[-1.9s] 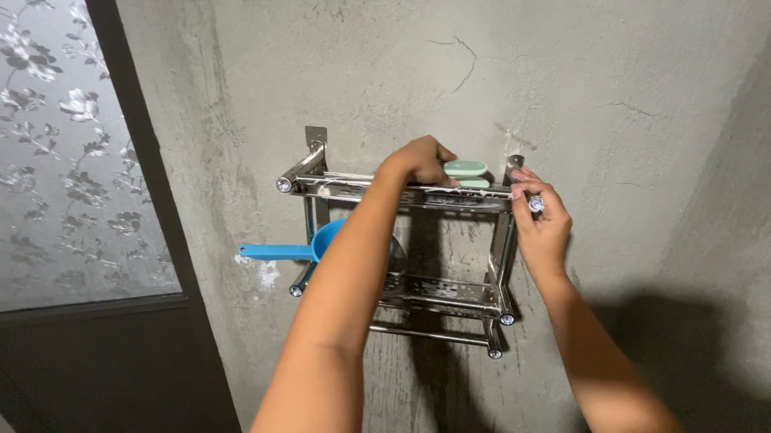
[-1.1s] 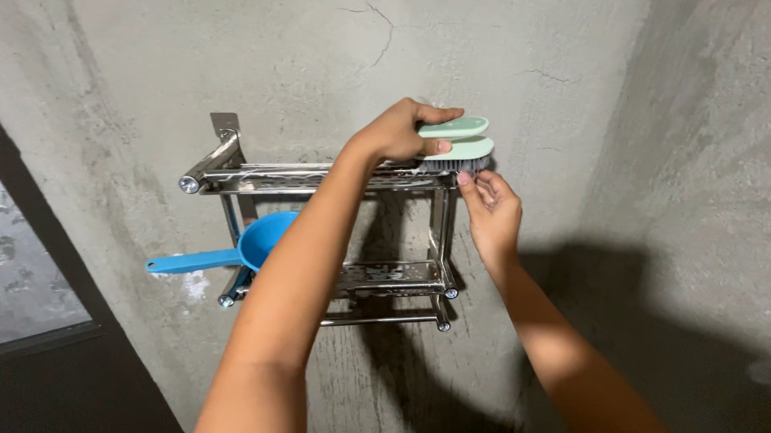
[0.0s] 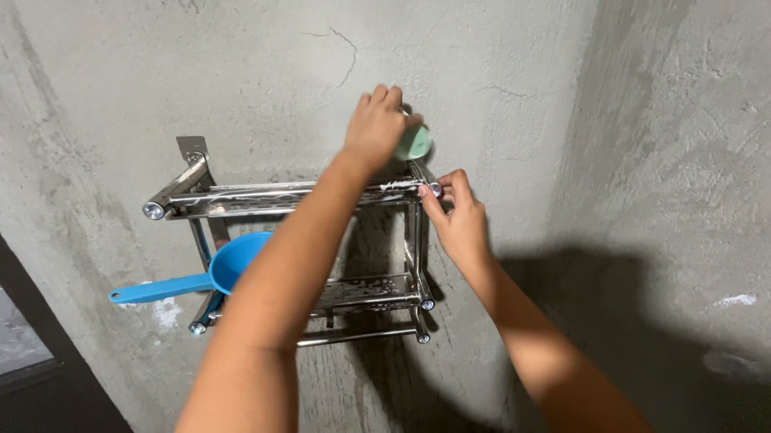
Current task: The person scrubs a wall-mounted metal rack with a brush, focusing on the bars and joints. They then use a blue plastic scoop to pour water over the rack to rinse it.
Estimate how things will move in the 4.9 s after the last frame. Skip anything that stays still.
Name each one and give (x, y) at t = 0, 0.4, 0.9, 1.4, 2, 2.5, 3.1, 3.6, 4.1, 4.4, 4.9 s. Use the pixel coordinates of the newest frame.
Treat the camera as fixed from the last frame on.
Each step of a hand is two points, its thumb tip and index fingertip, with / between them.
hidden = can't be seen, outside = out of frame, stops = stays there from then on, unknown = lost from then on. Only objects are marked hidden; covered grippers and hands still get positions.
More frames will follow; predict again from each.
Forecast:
mint green scrub brush: (411, 140) (380, 154) (394, 278) (392, 265) (406, 254) (393, 265) (392, 267) (390, 275) (346, 261) (271, 275) (160, 334)
blue plastic scoop: (235, 265) (235, 265) (235, 265) (235, 265) (235, 265) (235, 265) (235, 265) (235, 265) (235, 265) (235, 265) (271, 273)
left hand: (406, 130)/(417, 124) (370, 143)/(387, 135) (387, 296)/(385, 254) (387, 276)/(399, 247) (395, 262)/(391, 239) (397, 277)/(395, 248) (379, 277)/(383, 254) (376, 287)/(383, 261) (345, 279)/(323, 248) (266, 291)/(242, 260) (169, 347)/(139, 340)
right hand: (424, 189)/(441, 186) (423, 189)/(440, 185) (434, 270)/(434, 253) (433, 285)/(434, 269) (428, 286)/(433, 268) (428, 285)/(432, 267) (427, 284)/(432, 269) (426, 285)/(431, 269) (401, 302)/(410, 275) (302, 331)/(295, 313) (233, 271)/(225, 273)

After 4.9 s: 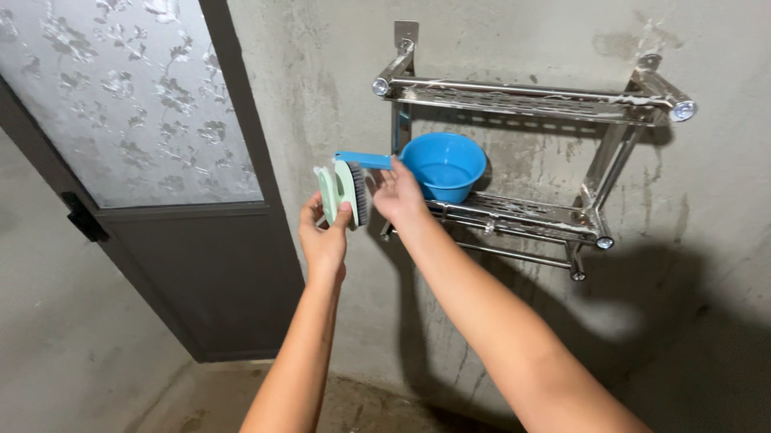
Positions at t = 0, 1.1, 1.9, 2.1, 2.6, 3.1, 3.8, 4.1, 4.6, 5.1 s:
mint green scrub brush: (342, 194) (450, 177) (476, 197) (482, 202) (441, 186) (446, 185) (438, 186) (435, 187) (450, 198) (474, 201)
blue plastic scoop: (440, 167) (539, 194) (544, 190) (533, 172) (547, 183) (568, 191) (551, 178) (549, 176) (565, 180) (580, 178)
left hand: (348, 206)/(326, 194) (431, 184)/(450, 155) (460, 202)/(472, 185) (480, 209)/(486, 189) (438, 189)/(444, 176) (442, 193)/(456, 174) (474, 200)/(476, 180) (434, 201)/(444, 177) (448, 211)/(457, 188) (463, 214)/(480, 191)
right hand: (395, 160)/(386, 160) (564, 202)/(575, 208) (581, 214)/(593, 225) (562, 192)/(569, 201) (585, 192)/(590, 197) (631, 210)/(642, 223) (606, 197)/(598, 204) (609, 198)/(597, 206) (622, 201)/(621, 207) (643, 203)/(635, 208)

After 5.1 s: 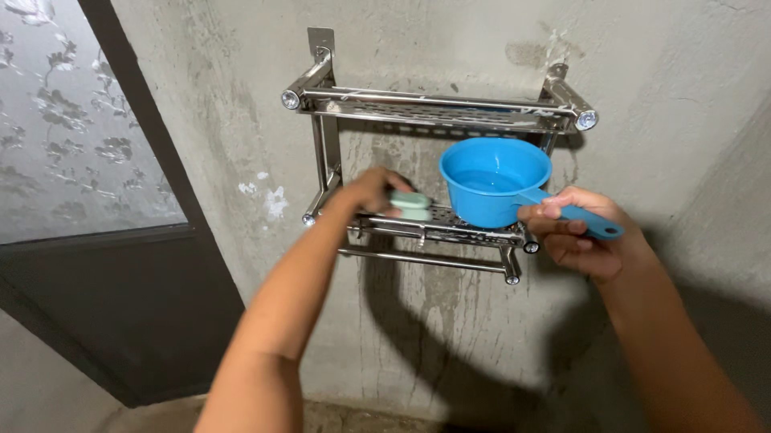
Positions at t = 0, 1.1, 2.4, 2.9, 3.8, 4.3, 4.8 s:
mint green scrub brush: (408, 207) (370, 194) (371, 195) (399, 202) (413, 201) (402, 198) (417, 240)
blue plastic scoop: (498, 183) (475, 201) (478, 202) (455, 173) (474, 182) (476, 189) (478, 188)
left hand: (399, 222)/(414, 197) (353, 189)/(358, 174) (359, 188)/(373, 174) (380, 207)/(382, 193) (394, 209)/(402, 182) (390, 210)/(398, 182) (393, 257)/(407, 218)
right hand: (552, 204)/(546, 209) (528, 222)/(527, 229) (530, 223)/(523, 229) (487, 203)/(498, 214) (517, 193)/(522, 200) (520, 205)/(498, 210) (490, 285)/(486, 273)

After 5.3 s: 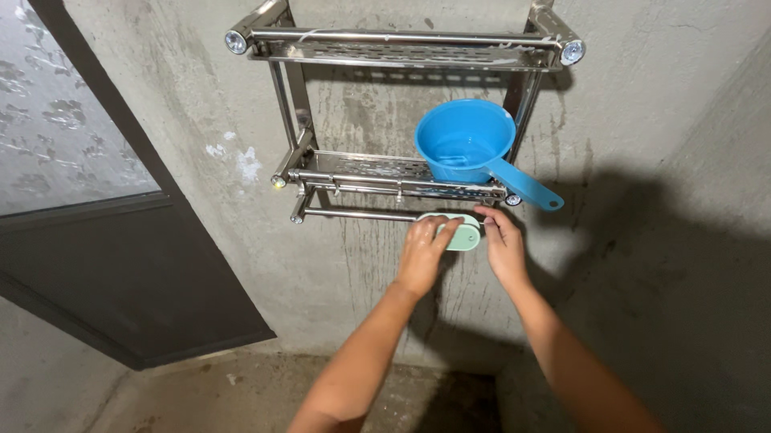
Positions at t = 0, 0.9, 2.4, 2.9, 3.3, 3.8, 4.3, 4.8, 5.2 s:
mint green scrub brush: (453, 232) (404, 227) (419, 232) (391, 233) (355, 227) (292, 232) (287, 194) (295, 186) (295, 184)
left hand: (436, 239)/(455, 219) (398, 243)/(413, 213) (404, 256)/(409, 220) (370, 250)/(348, 215) (361, 242)/(327, 220) (303, 249)/(268, 225) (287, 205)/(269, 181) (302, 189)/(286, 169) (307, 189)/(299, 165)
right hand: (488, 220)/(478, 209) (497, 221)/(499, 206) (466, 228)/(486, 204) (411, 226)/(418, 219) (402, 213)/(421, 227) (408, 206)/(427, 227) (387, 207)/(401, 217) (330, 209)/(345, 211) (328, 212)/(343, 214)

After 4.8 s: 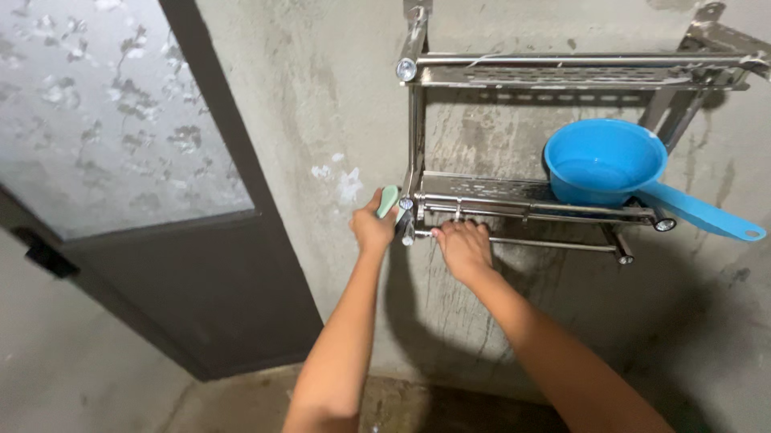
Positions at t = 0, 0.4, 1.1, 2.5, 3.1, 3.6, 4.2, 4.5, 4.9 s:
mint green scrub brush: (390, 204) (391, 202) (386, 216) (406, 221) (439, 247) (481, 226) (504, 232) (490, 225) (459, 220)
left hand: (398, 208)/(382, 187) (404, 208)/(396, 183) (391, 226)/(384, 196) (398, 228)/(394, 201) (427, 242)/(430, 237) (451, 224)/(461, 220) (484, 229)/(494, 223) (486, 227)/(496, 219) (453, 226)/(464, 219)
right hand: (434, 230)/(445, 232) (432, 233)/(443, 235) (434, 233)/(445, 232) (438, 237)/(444, 235) (495, 251)/(488, 223) (535, 256)/(530, 229) (561, 267)/(548, 231) (564, 269)/(554, 232) (573, 270)/(557, 234)

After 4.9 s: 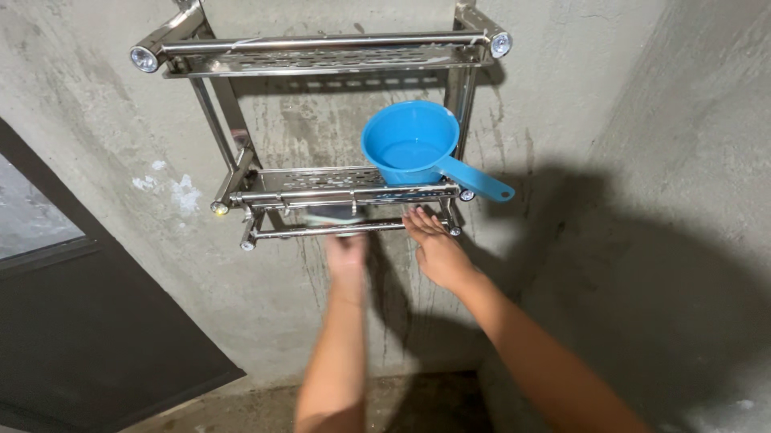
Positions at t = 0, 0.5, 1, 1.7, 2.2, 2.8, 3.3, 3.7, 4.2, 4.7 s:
mint green scrub brush: (335, 218) (392, 223) (390, 219) (368, 225) (328, 260) (318, 166) (323, 167) (304, 173) (324, 168) (340, 173)
left hand: (330, 224)/(340, 216) (391, 228)/(389, 226) (387, 225)/(385, 230) (380, 229)/(352, 219) (335, 275)/(315, 250) (315, 177)/(309, 146) (321, 178)/(321, 147) (311, 186)/(312, 158) (313, 181)/(317, 152) (321, 190)/(326, 158)
right hand: (424, 248)/(406, 218) (425, 250)/(406, 220) (429, 245)/(410, 217) (430, 249)/(409, 217) (427, 250)/(407, 217) (361, 229)/(341, 204) (349, 204)/(339, 188) stops

